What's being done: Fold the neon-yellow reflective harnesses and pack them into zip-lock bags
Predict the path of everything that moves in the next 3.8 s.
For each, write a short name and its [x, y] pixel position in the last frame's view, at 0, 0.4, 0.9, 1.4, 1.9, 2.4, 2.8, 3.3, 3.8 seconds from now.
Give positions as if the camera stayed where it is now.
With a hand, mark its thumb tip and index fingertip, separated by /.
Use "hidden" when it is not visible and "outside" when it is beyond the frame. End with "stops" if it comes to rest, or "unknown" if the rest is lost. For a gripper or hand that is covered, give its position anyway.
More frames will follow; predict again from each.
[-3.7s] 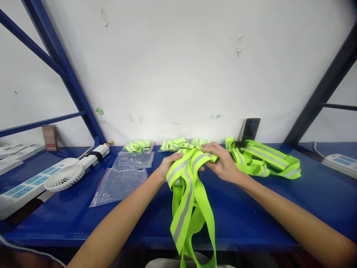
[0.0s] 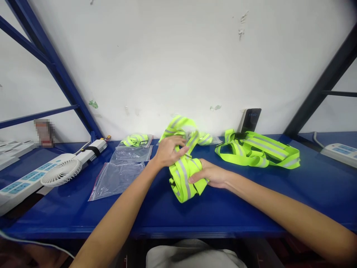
neon-yellow reflective harness: [185, 167] [190, 165] [195, 151] [198, 152] [193, 148] [198, 153] [198, 158] [197, 160] [197, 153]
right hand: [189, 185]/[182, 172] [200, 174]/[186, 151] [200, 151]/[199, 141] [209, 144]/[209, 138] [204, 139]/[201, 138] [209, 139]/[208, 140] [212, 137]/[213, 139] [200, 159]/[195, 151] [196, 153]/[195, 144]

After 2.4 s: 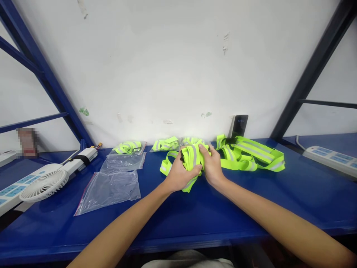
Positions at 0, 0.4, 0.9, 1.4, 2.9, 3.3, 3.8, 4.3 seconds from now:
neon-yellow reflective harness: [190, 160] [190, 165] [189, 167] [188, 160] [203, 158] [207, 162] [208, 155] [206, 152]
left hand: [200, 164]/[193, 149] [199, 162]/[197, 156] [192, 163]/[190, 148] [189, 155]/[180, 137] [185, 168]/[186, 150] [187, 168]/[189, 172] [190, 168]/[190, 159] [171, 156]/[169, 136]
right hand: [199, 145]/[198, 146] [202, 143]/[204, 145] [191, 166]/[186, 158] [187, 160]/[186, 151] [209, 150]/[203, 147] [217, 153]/[211, 151] [218, 147]/[213, 145] [213, 147]/[209, 143]

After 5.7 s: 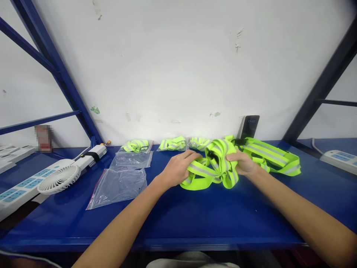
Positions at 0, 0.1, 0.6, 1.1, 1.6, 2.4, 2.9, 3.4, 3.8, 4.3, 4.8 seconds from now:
neon-yellow reflective harness: [216, 162] [220, 158] [227, 151] [217, 158] [209, 156] [196, 173] [199, 172] [196, 167] [195, 162] [198, 157] [205, 158]
left hand: [183, 169]/[202, 159] [184, 167]/[200, 157] [211, 192]/[213, 168] [208, 178]/[207, 160] [205, 160]/[194, 137] [206, 161]/[214, 163] [201, 166]/[206, 162] [199, 156]/[198, 150] [197, 158]/[193, 149] [198, 161]/[197, 145] [199, 166]/[192, 143]
right hand: [224, 158]/[214, 153] [228, 149]/[220, 145] [233, 133]/[230, 128] [222, 138]/[220, 134] [211, 140]/[208, 135] [200, 157]/[191, 146] [204, 164]/[194, 154] [204, 163]/[194, 154] [203, 164]/[200, 142] [205, 159]/[200, 150] [204, 158]/[202, 149]

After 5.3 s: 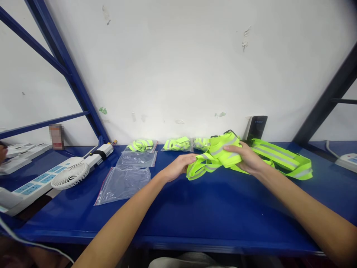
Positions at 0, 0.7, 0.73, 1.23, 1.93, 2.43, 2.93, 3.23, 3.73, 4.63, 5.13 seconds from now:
neon-yellow reflective harness: [220, 153] [216, 156] [216, 157] [219, 151] [214, 151] [204, 163] [204, 165] [208, 167] [205, 162] [204, 161] [206, 170]
clear zip-lock bag: [137, 159] [137, 159] [137, 159] [137, 159] [137, 159] [137, 159] [137, 159] [137, 159] [137, 159] [173, 139] [182, 149]
left hand: [200, 161]/[203, 160] [201, 168]/[190, 166] [199, 166]/[189, 165] [201, 169]/[198, 166] [203, 168]/[200, 154] [209, 170]/[208, 155] unknown
right hand: [221, 147]/[220, 142] [219, 151]/[215, 146] [219, 151]/[215, 146] [221, 146]/[220, 141] [217, 149]/[219, 141] [209, 164]/[204, 149] [203, 173]/[199, 152] [209, 182]/[200, 153] [208, 167]/[201, 154] [209, 161]/[202, 150] [208, 156]/[203, 158]

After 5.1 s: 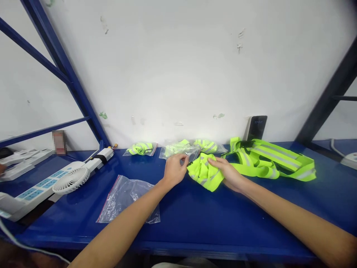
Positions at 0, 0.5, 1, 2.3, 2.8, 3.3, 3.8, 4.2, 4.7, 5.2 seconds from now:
neon-yellow reflective harness: [205, 172] [205, 180] [207, 169] [205, 173] [208, 173] [207, 175] [211, 163] [208, 165] [201, 167] [202, 165]
clear zip-lock bag: [180, 151] [184, 152] [176, 155] [186, 149] [185, 153] [185, 150] [200, 140] [199, 140] [195, 142] [195, 140]
left hand: [188, 157]/[189, 161] [195, 164]/[197, 170] [191, 161]/[193, 164] [194, 161]/[193, 166] [199, 170]/[197, 173] [201, 168]/[198, 172] [196, 165]/[196, 168] [199, 165]/[198, 163] [204, 167]/[197, 155] [206, 168]/[196, 155]
right hand: [206, 159]/[201, 161] [204, 166]/[195, 160] [209, 157]/[203, 152] [203, 163]/[204, 156] [203, 162]/[202, 156] [204, 166]/[202, 161] [214, 150]/[212, 147] [212, 152]/[209, 146] [205, 157]/[201, 149] [199, 167]/[202, 151]

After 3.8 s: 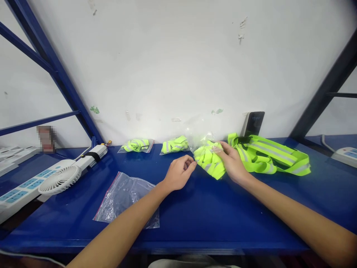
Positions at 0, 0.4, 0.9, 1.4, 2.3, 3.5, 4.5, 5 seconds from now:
neon-yellow reflective harness: [210, 160] [207, 162] [200, 164] [201, 162] [208, 161] [203, 164] [205, 165] [197, 164]
clear zip-lock bag: [199, 136] [199, 136] [195, 138] [194, 136] [200, 138] [186, 148] [195, 147] [186, 146]
left hand: [195, 162]/[195, 166] [198, 162]/[197, 160] [203, 164]/[196, 152] [205, 165]/[194, 152] [197, 160]/[198, 159] [198, 174]/[193, 179] [195, 172]/[191, 176] [187, 168]/[185, 169]
right hand: [213, 146]/[211, 144] [211, 149]/[208, 143] [205, 154]/[199, 145] [198, 164]/[200, 147] [203, 158]/[206, 149] [201, 160]/[203, 148] [206, 167]/[201, 150] [198, 167]/[206, 158]

